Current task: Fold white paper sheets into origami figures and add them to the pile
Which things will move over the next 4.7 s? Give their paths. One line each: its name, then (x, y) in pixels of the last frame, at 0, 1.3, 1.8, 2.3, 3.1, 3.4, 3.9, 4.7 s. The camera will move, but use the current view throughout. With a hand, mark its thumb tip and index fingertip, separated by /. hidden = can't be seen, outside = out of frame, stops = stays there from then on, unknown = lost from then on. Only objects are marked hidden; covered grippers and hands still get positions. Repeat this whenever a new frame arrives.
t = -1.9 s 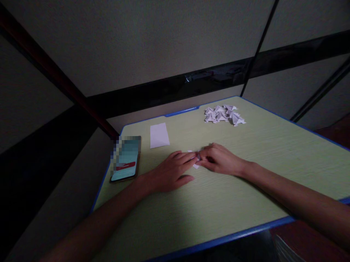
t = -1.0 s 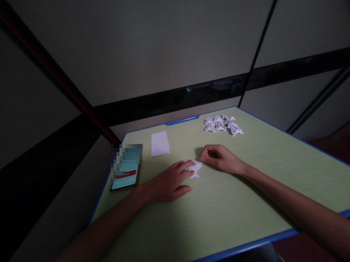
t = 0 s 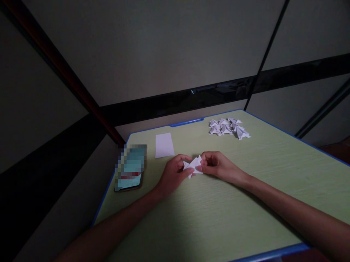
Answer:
white origami figure: (193, 167) (196, 165) (197, 162) (195, 162) (196, 168) (197, 167) (196, 168) (228, 130)
left hand: (194, 169)/(192, 162) (190, 163)/(185, 172) (186, 160)/(183, 169) (185, 158)/(181, 168) (186, 159)/(181, 169) (186, 159)/(182, 169) (187, 160)/(182, 170) (185, 160)/(184, 166)
right hand: (195, 170)/(203, 168) (197, 165)/(200, 171) (202, 152)/(205, 165) (202, 161)/(199, 156) (202, 171)/(197, 165) (203, 169)/(197, 163) (199, 166)/(203, 169) (231, 133)/(234, 136)

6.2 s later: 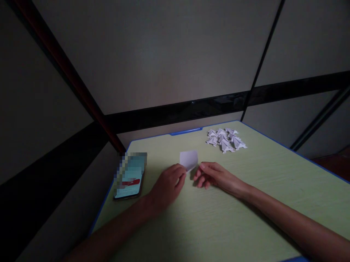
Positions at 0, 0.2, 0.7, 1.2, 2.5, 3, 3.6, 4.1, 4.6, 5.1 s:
white paper sheet: (189, 160) (192, 167) (192, 179) (197, 182) stops
white paper sheet: (188, 160) (191, 167) (191, 179) (197, 181) stops
left hand: (185, 175)/(189, 178) (197, 193)/(200, 196) (197, 180)/(197, 195) (207, 197)/(204, 199) (204, 196)/(201, 202) (204, 195)/(197, 200) (202, 197)/(196, 201) stops
right hand: (198, 165)/(197, 178) (200, 170)/(200, 188) (197, 180)/(199, 195) (196, 186)/(203, 197) (199, 191)/(201, 197) (199, 189)/(201, 196) (198, 192)/(201, 197) (199, 191)/(201, 196) (198, 191)/(199, 196) (199, 191)/(201, 195)

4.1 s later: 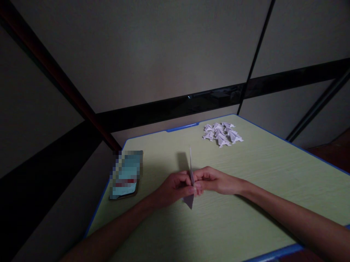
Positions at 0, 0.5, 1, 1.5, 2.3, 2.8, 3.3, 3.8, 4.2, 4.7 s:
white paper sheet: (192, 178) (192, 177) (192, 178) (192, 175) (198, 151) (195, 154) (190, 158) (185, 153) (176, 166) (186, 165)
white paper sheet: (191, 178) (192, 177) (191, 178) (191, 175) (173, 159) (171, 151) (167, 155) (151, 154) stops
left hand: (198, 190)/(191, 195) (198, 193)/(191, 196) (197, 191)/(191, 195) (195, 187)/(190, 192) (169, 166)/(168, 171) (162, 160)/(161, 160) (161, 167)/(169, 150) (172, 163)/(173, 158) (170, 158)/(172, 157) (185, 169)/(186, 177)
right hand: (194, 187)/(197, 192) (193, 187)/(195, 191) (194, 186)/(197, 191) (196, 198)/(197, 191) (205, 162)/(208, 163) (204, 160)/(207, 159) (202, 161)/(205, 159) (199, 160)/(198, 158) (197, 172)/(189, 173) (197, 171)/(200, 176)

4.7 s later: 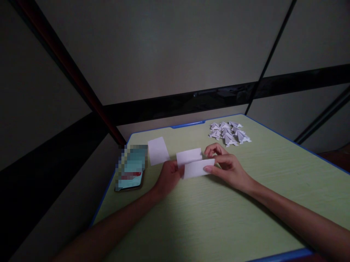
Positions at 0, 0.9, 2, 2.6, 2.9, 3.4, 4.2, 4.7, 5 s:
white paper sheet: (194, 162) (198, 165) (199, 164) (200, 167) (205, 183) (204, 174) (198, 172) (200, 165) (198, 165)
left hand: (192, 165)/(192, 174) (197, 169)/(199, 172) (196, 167)/(201, 171) (194, 167)/(194, 178) (200, 179)/(196, 189) (195, 165)/(193, 171) (193, 165)/(191, 171) (195, 166)/(192, 171) (190, 162)/(187, 172)
right hand: (205, 169)/(208, 174) (203, 161)/(211, 167) (204, 160)/(211, 166) (203, 164)/(207, 156) (203, 174)/(207, 176) (201, 166)/(213, 171) (200, 166)/(215, 172) (204, 158)/(218, 169) (202, 162)/(212, 170)

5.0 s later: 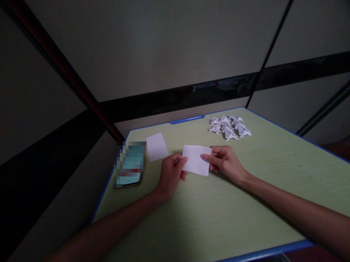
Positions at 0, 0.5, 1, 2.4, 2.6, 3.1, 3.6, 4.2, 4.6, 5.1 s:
white paper sheet: (196, 160) (206, 179) (209, 180) (186, 166) (188, 164) (189, 165) (190, 160) (197, 158) (196, 160) (195, 160)
left hand: (188, 157)/(186, 167) (198, 170)/(193, 180) (196, 167)/(191, 176) (176, 151)/(175, 159) (180, 152)/(177, 160) (181, 152)/(178, 159) (183, 152)/(180, 159) (188, 153)/(193, 160) (196, 163)/(197, 153) (195, 163)/(194, 152)
right hand: (200, 157)/(212, 164) (199, 167)/(207, 170) (200, 160)/(209, 170) (206, 157)/(201, 151) (202, 165)/(197, 147) (200, 174)/(198, 168) (201, 164)/(203, 165) (202, 151)/(207, 155) (201, 153)/(207, 158) (199, 155)/(209, 160)

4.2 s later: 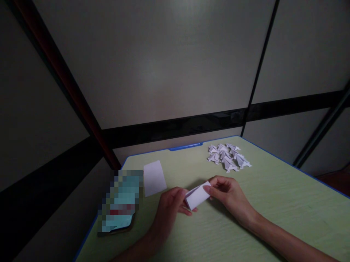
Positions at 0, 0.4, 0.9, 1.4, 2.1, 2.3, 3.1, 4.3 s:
white paper sheet: (198, 196) (197, 197) (196, 198) (198, 199) (197, 200) (197, 201) (197, 200) (195, 211)
left hand: (188, 189)/(193, 197) (196, 201)/(197, 188) (195, 201)/(194, 186) (196, 203)/(197, 189) (196, 203)/(194, 189) (195, 203)/(194, 189) (195, 202)/(194, 189) (198, 205)/(200, 219)
right hand: (203, 187)/(209, 192) (201, 189)/(209, 196) (200, 193)/(211, 198) (202, 193)/(212, 202) (202, 192)/(214, 197) (203, 193)/(214, 198) (203, 192)/(214, 198) (197, 196)/(205, 206)

